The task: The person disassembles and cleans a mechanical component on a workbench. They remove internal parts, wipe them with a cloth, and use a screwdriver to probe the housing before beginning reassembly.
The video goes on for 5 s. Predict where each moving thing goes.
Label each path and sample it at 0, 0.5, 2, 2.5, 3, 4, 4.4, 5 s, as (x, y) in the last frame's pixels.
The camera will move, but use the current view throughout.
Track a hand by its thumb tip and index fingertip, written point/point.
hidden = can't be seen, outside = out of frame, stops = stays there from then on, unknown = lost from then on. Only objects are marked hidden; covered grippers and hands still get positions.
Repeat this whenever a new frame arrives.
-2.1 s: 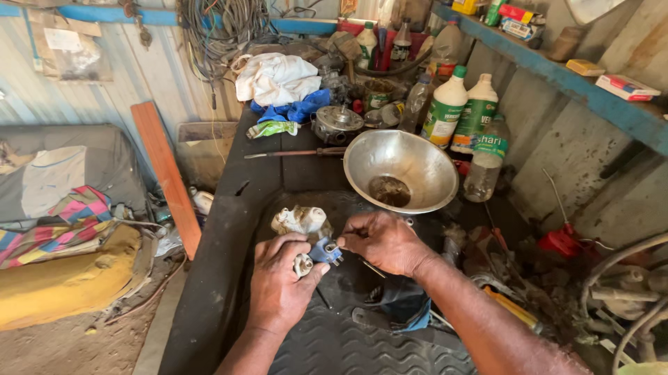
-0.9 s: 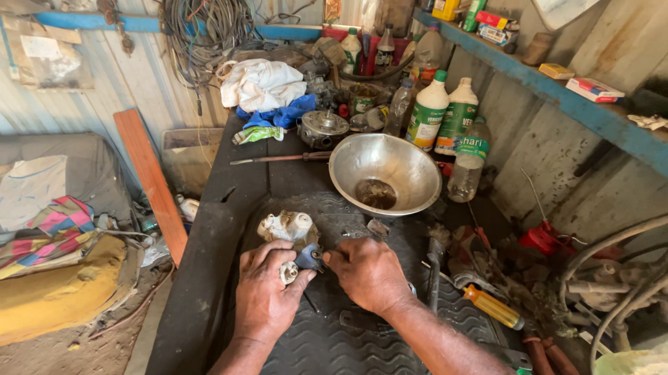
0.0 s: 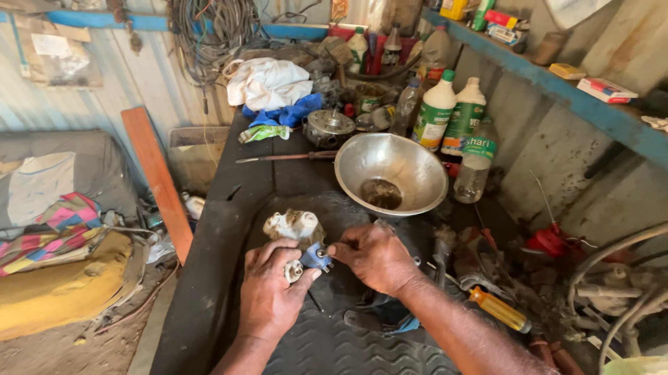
grey cotton waste rag: (530, 269) (530, 269) (530, 269) (530, 269) (530, 269) (535, 272) (580, 256) (317, 317)
thin steel spanner: (376, 259) (374, 276) (381, 259) (383, 265) (416, 245) (392, 263) stops
left hand: (316, 274)/(299, 254) (313, 275)/(298, 256) (316, 273)/(298, 256) (316, 275)/(298, 258) (312, 273)/(296, 254) (313, 273)/(296, 255) (308, 275)/(296, 252) (298, 279)/(295, 253)
right hand: (329, 251)/(345, 255) (329, 254)/(344, 262) (329, 253)/(345, 255) (332, 254)/(346, 264) (359, 236)/(367, 228) (524, 294)/(540, 278) (530, 240)/(558, 239) (317, 262)/(324, 253)

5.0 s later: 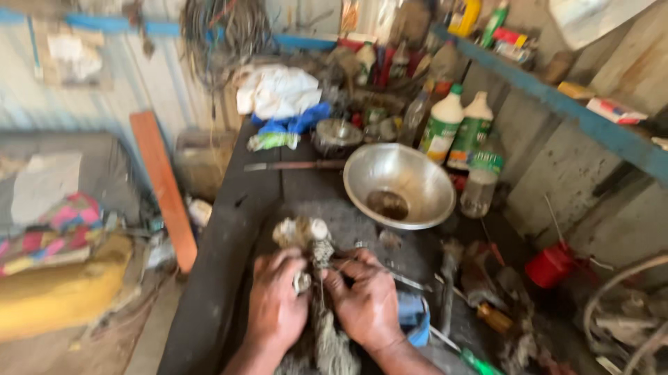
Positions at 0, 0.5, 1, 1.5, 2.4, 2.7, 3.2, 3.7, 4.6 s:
grey cotton waste rag: (328, 328) (333, 345) (339, 316) (336, 315) (348, 326) (342, 318) (367, 324) (358, 318) (355, 316)
left hand: (305, 289)/(303, 264) (314, 282)/(304, 262) (314, 288)/(304, 268) (314, 287)/(304, 266) (312, 284)/(300, 251) (314, 275)/(295, 240) (305, 269)/(286, 239) (311, 281)/(298, 243) (315, 279)/(297, 243)
right hand: (325, 274)/(332, 265) (374, 300)/(376, 290) (327, 255)/(332, 262) (332, 280)/(338, 277) (329, 280)/(317, 264) (336, 286)/(315, 255) (379, 304)/(371, 284) (362, 251)/(362, 238) (319, 262)/(310, 250)

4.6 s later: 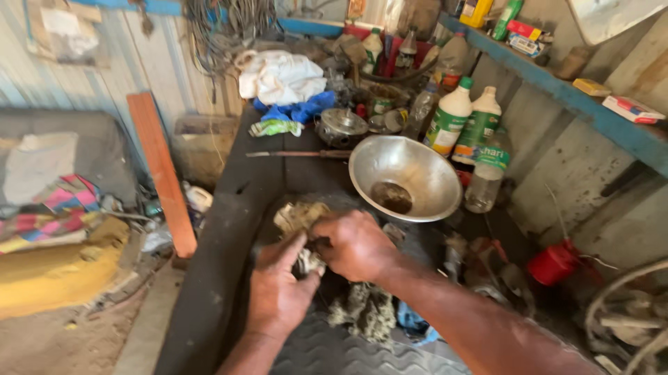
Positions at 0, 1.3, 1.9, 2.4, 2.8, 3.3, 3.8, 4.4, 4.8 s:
metal valve housing with blue solenoid: (302, 231) (296, 224) (294, 220) (296, 219) (295, 220) (307, 226) stops
grey cotton waste rag: (365, 307) (349, 297) (321, 308) (318, 312) (332, 307) (348, 296) (339, 304) (342, 303) (347, 305)
left hand: (319, 268)/(301, 231) (298, 236)/(282, 225) (299, 239)/(285, 230) (303, 238)/(288, 225) (303, 240)/(290, 228) (320, 252)/(306, 226) (321, 261)/(308, 232) (319, 264)/(296, 221) (322, 262)/(295, 211)
right hand: (324, 251)/(316, 239) (361, 245)/(355, 240) (310, 235)/(317, 233) (315, 235)/(318, 236) (332, 212)/(334, 210) (375, 233)/(378, 230) (332, 229)/(338, 233) (323, 235)/(333, 231) (326, 226)/(328, 222)

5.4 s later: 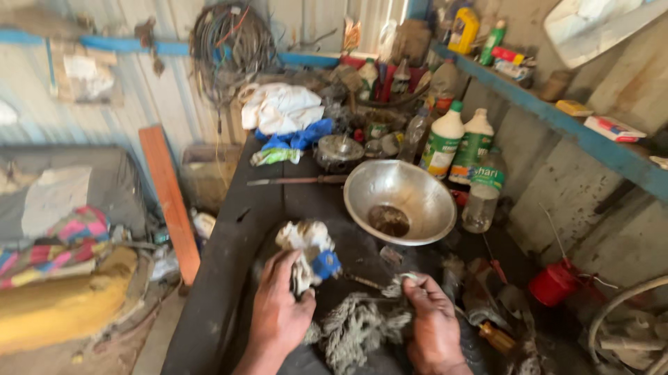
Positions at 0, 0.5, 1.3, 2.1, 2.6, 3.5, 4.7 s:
metal valve housing with blue solenoid: (308, 253) (311, 247) (302, 268) (293, 265) (294, 272) (287, 276) (289, 270)
grey cotton waste rag: (357, 325) (354, 318) (351, 328) (333, 343) (347, 330) (335, 335) (327, 322)
left hand: (307, 290)/(296, 249) (279, 226)/(269, 222) (305, 239)/(293, 226) (277, 236)/(280, 231) (284, 239)/(293, 235) (283, 243)/(293, 240) (285, 232)/(294, 232)
right hand: (408, 281)/(400, 279) (418, 294)/(403, 279) (381, 295)/(380, 286) (316, 284)/(316, 279) (345, 268)/(345, 265) (326, 264)/(319, 251) (331, 256)/(330, 253)

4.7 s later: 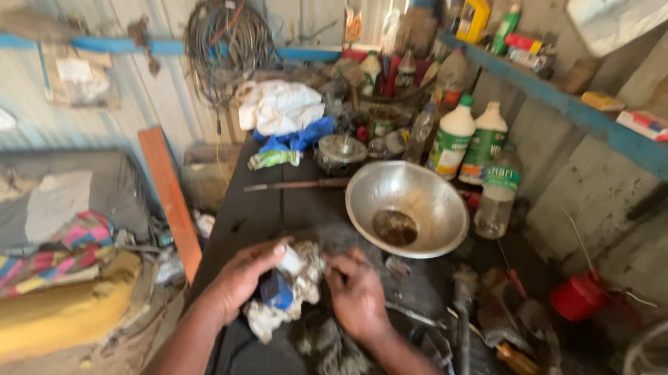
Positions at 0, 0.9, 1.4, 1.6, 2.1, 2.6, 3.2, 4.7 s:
metal valve housing with blue solenoid: (288, 285) (326, 291) (327, 303) (326, 300) (332, 303) (327, 299) (328, 294) (322, 289)
grey cotton waste rag: (329, 344) (352, 369) (366, 355) (354, 372) (365, 366) outside (350, 366) (347, 360)
left hand: (283, 245)/(295, 243) (330, 331)/(318, 255) (326, 356)/(305, 263) (325, 344)/(312, 267) (325, 361)/(314, 267) (325, 338)/(318, 288) (323, 334)/(313, 294) (323, 330)/(316, 296)
right hand: (333, 270)/(332, 267) (351, 297)/(339, 272) (393, 272)/(385, 259) (351, 294)/(340, 268) (397, 295)/(384, 277) (357, 326)/(346, 310) (370, 306)/(362, 295) (345, 281)/(346, 265)

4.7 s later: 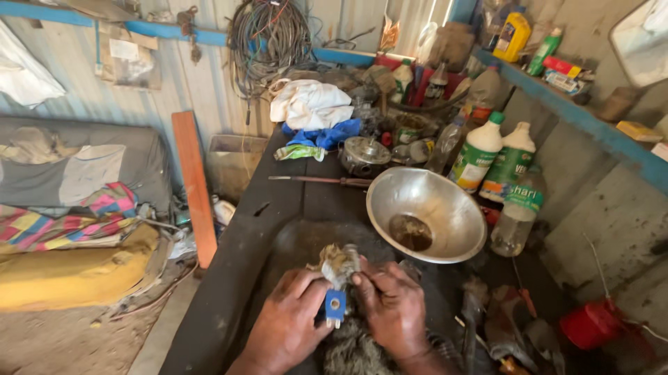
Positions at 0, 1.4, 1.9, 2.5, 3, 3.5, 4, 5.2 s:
grey cotton waste rag: (353, 349) (363, 338) (357, 348) (359, 348) (340, 347) (385, 333) (369, 351) (379, 332)
left hand: (332, 318)/(330, 285) (330, 312)/(322, 257) (331, 312)/(324, 260) (323, 307)/(320, 250) (325, 300)/(318, 249) (323, 309)/(318, 252) (320, 311)/(324, 259) (309, 301)/(319, 254)
right hand: (359, 275)/(361, 260) (380, 254)/(383, 239) (364, 290)/(352, 270) (368, 306)/(350, 281) (350, 305)/(342, 293) (422, 290)/(423, 282) (367, 308)/(344, 282) (446, 272)/(447, 270)

